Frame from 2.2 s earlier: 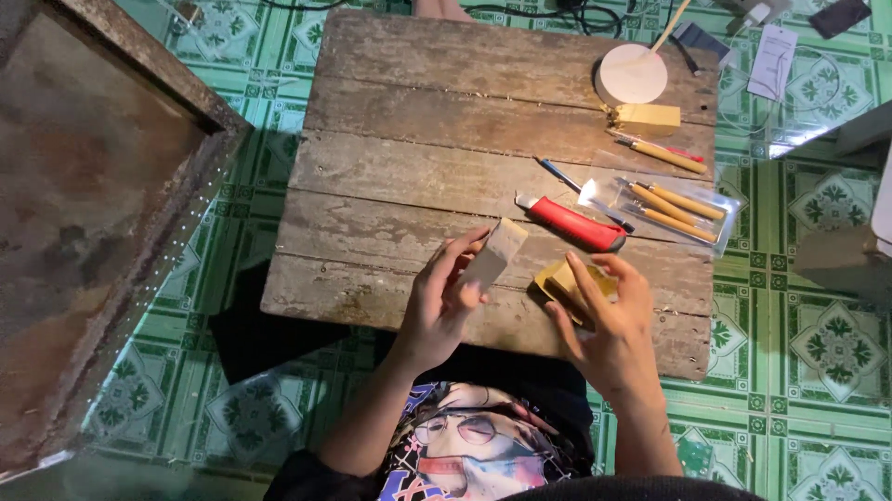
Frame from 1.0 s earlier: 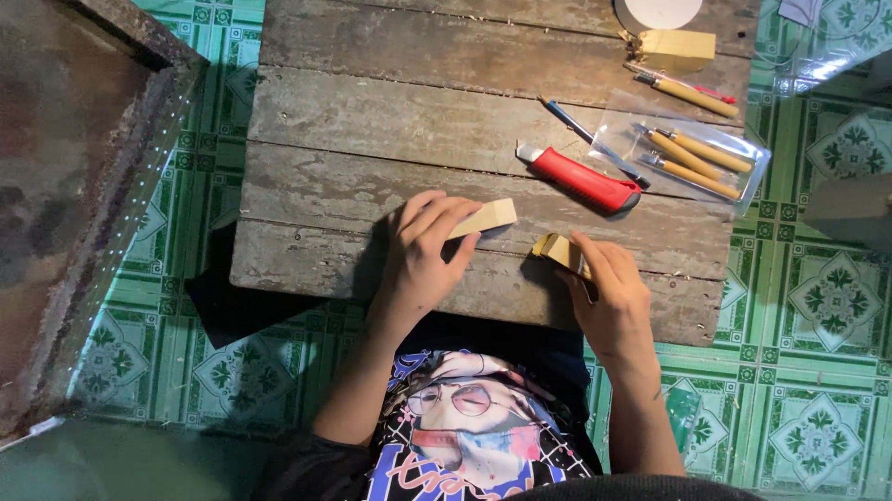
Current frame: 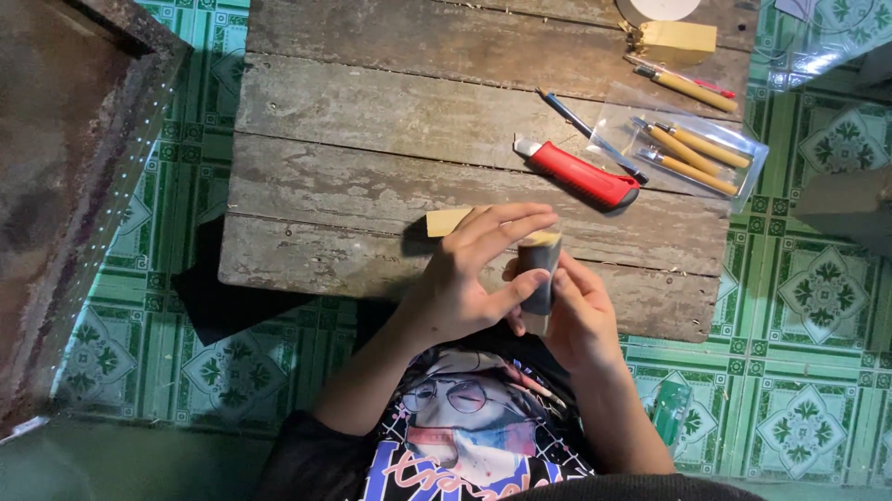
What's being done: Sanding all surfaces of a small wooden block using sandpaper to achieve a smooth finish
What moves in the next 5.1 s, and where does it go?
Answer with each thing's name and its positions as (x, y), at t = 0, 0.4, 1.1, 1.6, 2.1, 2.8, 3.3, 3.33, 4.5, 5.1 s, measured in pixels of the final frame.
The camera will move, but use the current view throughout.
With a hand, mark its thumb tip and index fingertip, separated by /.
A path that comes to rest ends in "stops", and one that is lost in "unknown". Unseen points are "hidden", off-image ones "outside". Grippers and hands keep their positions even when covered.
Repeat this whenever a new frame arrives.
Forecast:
pale wooden block: (460, 221) (460, 221) (460, 221) (460, 221) (460, 221) (460, 221) (460, 221) (460, 221) (482, 222) (472, 214)
sandpaper-wrapped wooden block: (538, 276) (531, 284) (537, 281) (546, 269) (539, 273) (544, 257) (560, 263) (560, 262) (570, 251) (512, 215)
left hand: (550, 277)/(556, 220) (530, 261)/(547, 250) (527, 262)/(524, 245) (537, 269)/(536, 234) (538, 282)/(535, 235) (534, 260)/(542, 208) (535, 276)/(545, 263) (535, 275)/(544, 264) (488, 235)/(478, 196) (488, 222)/(470, 184)
right hand: (553, 276)/(529, 247) (541, 289)/(518, 271) (553, 278)/(520, 232) (561, 265)/(563, 232) (542, 277)/(570, 235) (539, 275)/(574, 246) (548, 276)/(586, 264) (546, 276)/(585, 262) (554, 264)/(585, 222) (506, 229)/(516, 192)

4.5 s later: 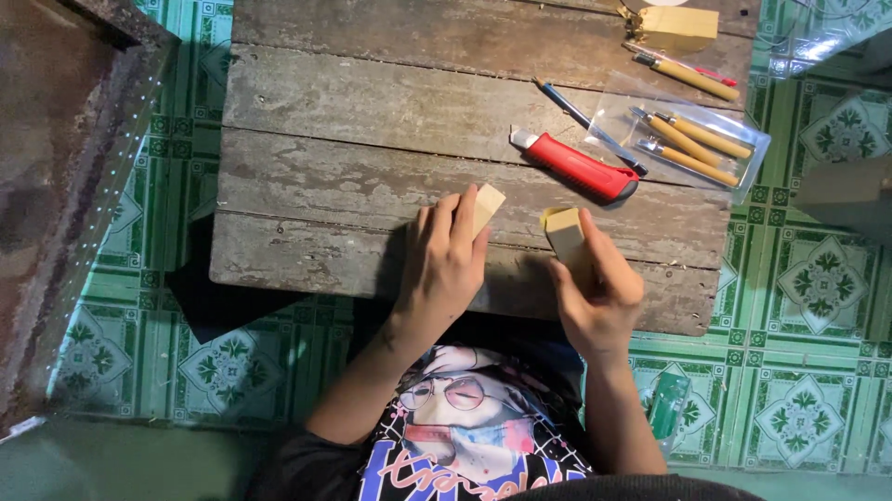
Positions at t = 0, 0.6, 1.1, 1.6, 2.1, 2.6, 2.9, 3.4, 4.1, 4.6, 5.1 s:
pale wooden block: (478, 216) (469, 207) (470, 210) (466, 211) (482, 225) (499, 223) (493, 220) (497, 223) (495, 220) (494, 224) (487, 221)
sandpaper-wrapped wooden block: (569, 245) (509, 208) (507, 208) (539, 215) (535, 221) (535, 220) (527, 221) (526, 211) (525, 207) stops
left hand: (485, 229)/(474, 188) (485, 216)/(467, 176) (492, 224)/(466, 177) (478, 227)/(469, 185) (506, 235)/(475, 204) (506, 237)/(487, 176) (501, 234)/(479, 176) (502, 233)/(483, 179) (498, 231)/(483, 175) (503, 233)/(488, 177) (494, 233)/(487, 183)
right hand: (553, 257)/(584, 215) (504, 222)/(513, 185) (500, 225)/(510, 189) (516, 228)/(549, 183) (522, 235)/(554, 191) (530, 238)/(554, 196) (522, 242)/(549, 197) (519, 230)/(546, 187) (518, 231)/(546, 184) (520, 227)/(544, 184) (519, 224)/(536, 184)

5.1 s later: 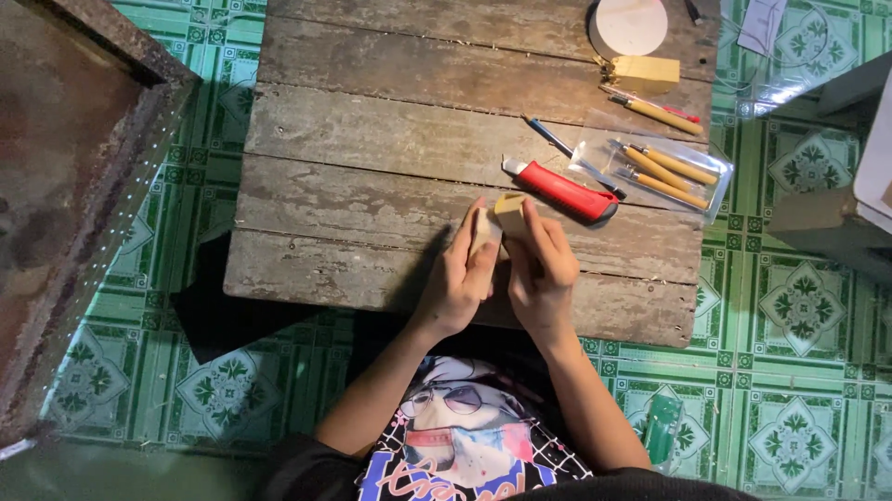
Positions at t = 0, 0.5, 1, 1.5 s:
pale wooden block: (484, 234) (483, 250) (485, 256) (482, 266)
sandpaper-wrapped wooden block: (513, 218) (564, 224) (565, 249) (561, 248)
left hand: (490, 245)/(483, 203) (485, 243)/(495, 209) (496, 263)/(506, 212) (498, 268)/(515, 225)
right hand: (512, 238)/(526, 201) (562, 238)/(585, 196) (523, 281)/(578, 214) (552, 257)/(565, 211)

